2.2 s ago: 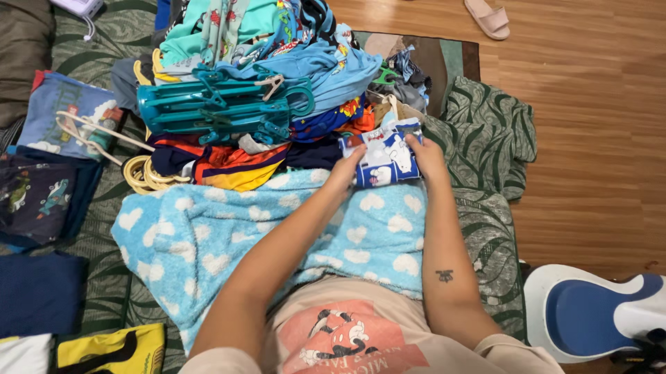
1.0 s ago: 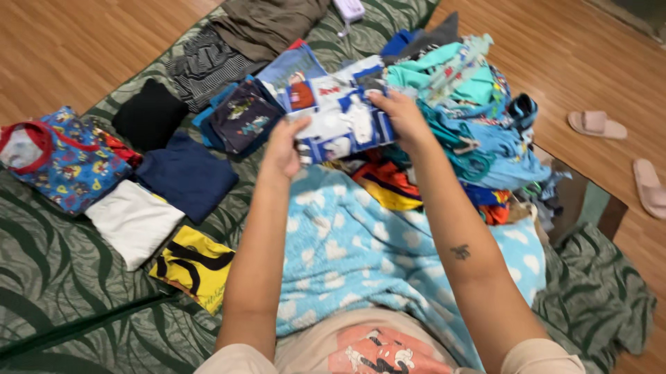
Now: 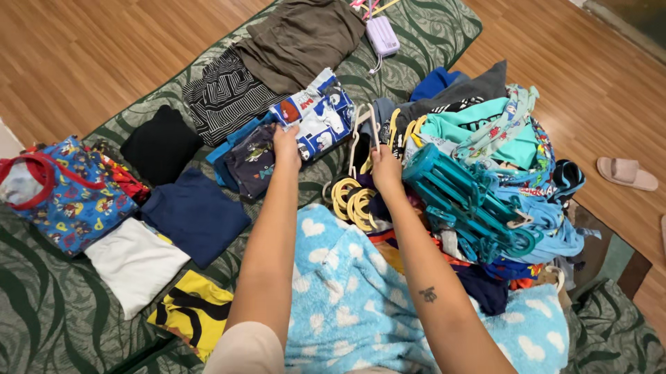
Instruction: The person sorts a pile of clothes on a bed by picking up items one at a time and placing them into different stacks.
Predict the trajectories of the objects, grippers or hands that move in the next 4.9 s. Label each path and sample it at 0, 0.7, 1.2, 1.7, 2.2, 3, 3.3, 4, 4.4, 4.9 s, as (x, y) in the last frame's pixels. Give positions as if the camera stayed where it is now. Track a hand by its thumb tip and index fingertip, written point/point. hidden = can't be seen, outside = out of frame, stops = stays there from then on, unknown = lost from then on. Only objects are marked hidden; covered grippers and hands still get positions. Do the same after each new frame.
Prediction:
blue and white bear-print garment: (315, 116) (308, 143) stops
white plastic hangers: (364, 138) (341, 132) (333, 171) (319, 204) (329, 286) (417, 372) stops
teal folding clip hanger: (463, 203) (463, 203) (463, 203) (463, 203) (463, 203) (440, 226) (496, 229) (658, 261) (427, 211) (423, 197)
left hand: (299, 125)/(289, 111) (312, 163)/(310, 176) (324, 206)/(317, 206) (340, 210)/(338, 203) (297, 190)/(300, 184) (410, 182)/(393, 166) (489, 176)/(479, 143) (653, 230)/outside (373, 184)/(385, 138) (442, 156)/(438, 139)
right hand: (375, 150)/(375, 151) (360, 143)/(353, 147) (351, 168)/(345, 174) (334, 219)/(340, 216) (342, 250)/(336, 231) (470, 246)/(473, 203) (508, 250)/(531, 209) (614, 275)/outside (426, 242)/(467, 206) (451, 220)/(462, 206)

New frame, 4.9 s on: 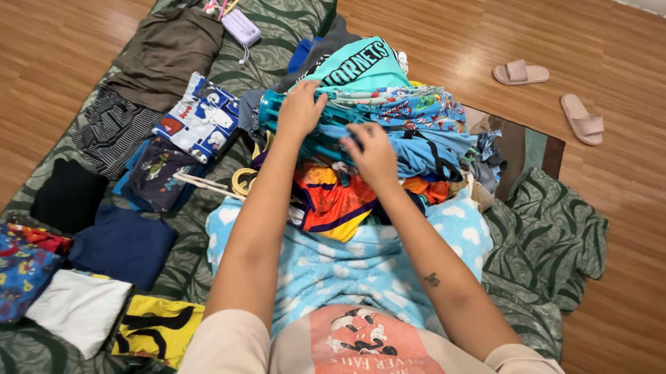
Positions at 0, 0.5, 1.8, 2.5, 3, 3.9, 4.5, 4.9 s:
teal folding clip hanger: (307, 127) (321, 129) (336, 111) stops
light blue tank top with black trim: (421, 151) (403, 140) (405, 128) (436, 122) (430, 137) (449, 133) (535, 103) (424, 113)
left hand: (325, 96)/(319, 83) (331, 126)/(329, 110) (390, 109)/(392, 101) (368, 98)/(371, 91) (365, 104)/(362, 99) (389, 88)/(396, 79) (476, 57)/(481, 41) (356, 60)/(358, 60)
right hand: (343, 142)/(349, 128) (377, 138)/(381, 129) (404, 132)/(414, 126) (508, 125)/(503, 115) (486, 143)/(484, 139) (522, 152)/(502, 138) (598, 152)/(610, 140) (451, 180)/(452, 175)

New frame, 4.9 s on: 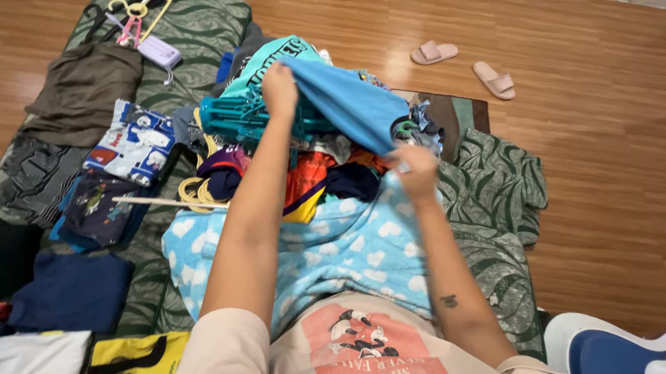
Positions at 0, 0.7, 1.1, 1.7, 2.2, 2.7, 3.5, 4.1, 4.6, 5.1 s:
light blue tank top with black trim: (352, 104) (349, 119) (355, 111) (324, 126) (301, 146) (361, 107) (346, 174) (342, 173) (342, 174) (362, 175)
left hand: (281, 66)/(284, 65) (349, 101)/(337, 94) (346, 96)/(348, 83) (268, 129)/(264, 127) (247, 146)/(247, 147) (304, 105)/(299, 89) (362, 157)/(369, 146) (401, 184)/(404, 160) (401, 183)/(404, 159) (407, 164)/(406, 152)
right hand: (391, 162)/(390, 158) (362, 107)/(356, 100) (363, 108)/(366, 97) (377, 122)/(374, 119) (341, 119)/(335, 112) (425, 97)/(426, 93) (431, 157)/(438, 159) (448, 154)/(449, 161) (433, 164)/(432, 172) (436, 161)/(439, 151)

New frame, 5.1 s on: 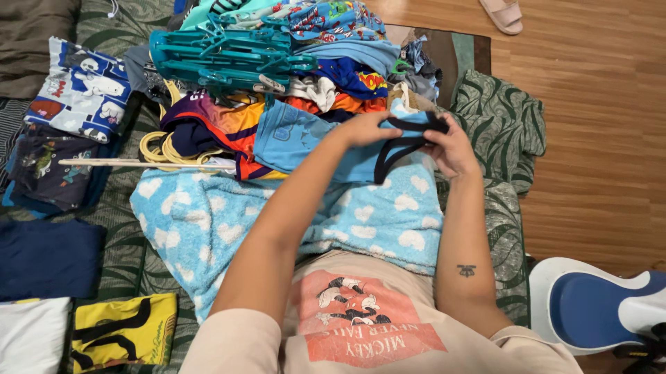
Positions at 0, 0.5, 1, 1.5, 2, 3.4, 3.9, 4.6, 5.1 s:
light blue tank top with black trim: (349, 148) (366, 118) (411, 81) (427, 84) (421, 80) (413, 68) (403, 146) (400, 163) (387, 162)
left hand: (397, 134)/(395, 121) (396, 78)/(397, 79) (400, 39)/(405, 35) (400, 52)/(411, 53) (400, 55)/(412, 51) (411, 33)/(417, 25) (381, 151)/(385, 145) (380, 131)/(378, 120) (359, 146)/(361, 138)
right hand: (428, 132)/(431, 119) (410, 123)/(401, 111) (455, 55)/(458, 35) (478, 53)/(467, 52) (445, 62)/(454, 36) (456, 40)/(464, 28) (428, 161)/(425, 151) (397, 126)/(403, 130) (379, 127)/(386, 114)

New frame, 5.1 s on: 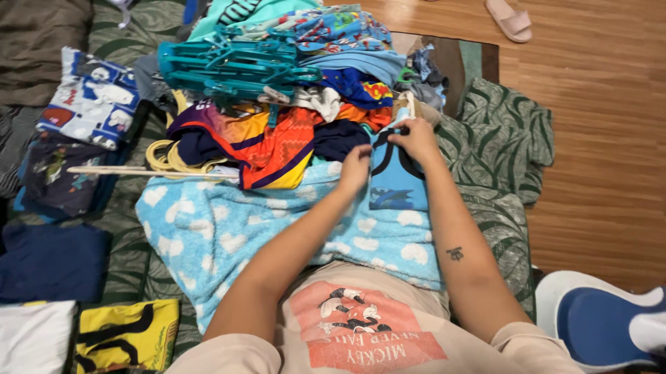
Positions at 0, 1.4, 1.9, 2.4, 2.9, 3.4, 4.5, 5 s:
white plastic hangers: (152, 172) (152, 172) (152, 172) (152, 172) (152, 172) (125, 198) (83, 196) (83, 196)
teal folding clip hanger: (234, 68) (234, 68) (234, 68) (234, 68) (234, 68) (234, 68) (206, 111) (196, 114)
light blue tank top with black trim: (398, 175) (89, 252) (28, 369) (102, 355) (92, 358) stops
blue superhero-print top: (341, 30) (341, 30) (341, 30) (341, 30) (341, 30) (341, 30) (339, 66) (345, 73)
left hand: (369, 158)/(370, 149) (59, 269)/(66, 256) outside outside outside (63, 214)/(65, 208) (264, 88)/(252, 83) (267, 97)/(258, 93)
right hand: (389, 139)/(396, 126) (122, 247)/(101, 212) (49, 363)/(9, 340) (120, 342)/(106, 325) (96, 311)/(83, 307) (108, 203)/(98, 203) (286, 85)/(286, 75) (319, 80)/(321, 78)

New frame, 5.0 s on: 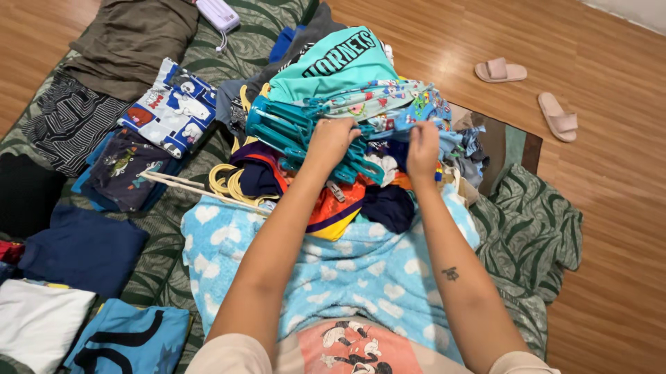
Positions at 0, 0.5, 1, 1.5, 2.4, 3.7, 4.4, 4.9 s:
blue superhero-print top: (411, 116) (434, 128) (429, 142) (439, 128) (357, 151) (414, 132) (422, 193) (400, 222)
left hand: (361, 132)/(353, 126) (421, 143)/(418, 132) (401, 144)/(401, 136) (398, 73)/(403, 70) (266, 66)/(271, 61) (347, 54)/(351, 46) (312, 190)/(311, 189) (306, 217)/(311, 202)
right hand: (414, 128)/(415, 126) (427, 139)/(425, 141) (452, 158)/(450, 148) (495, 180)/(500, 170) (349, 232)/(346, 225) (537, 126)/(541, 111) (551, 211)/(553, 198) (484, 206)/(487, 200)

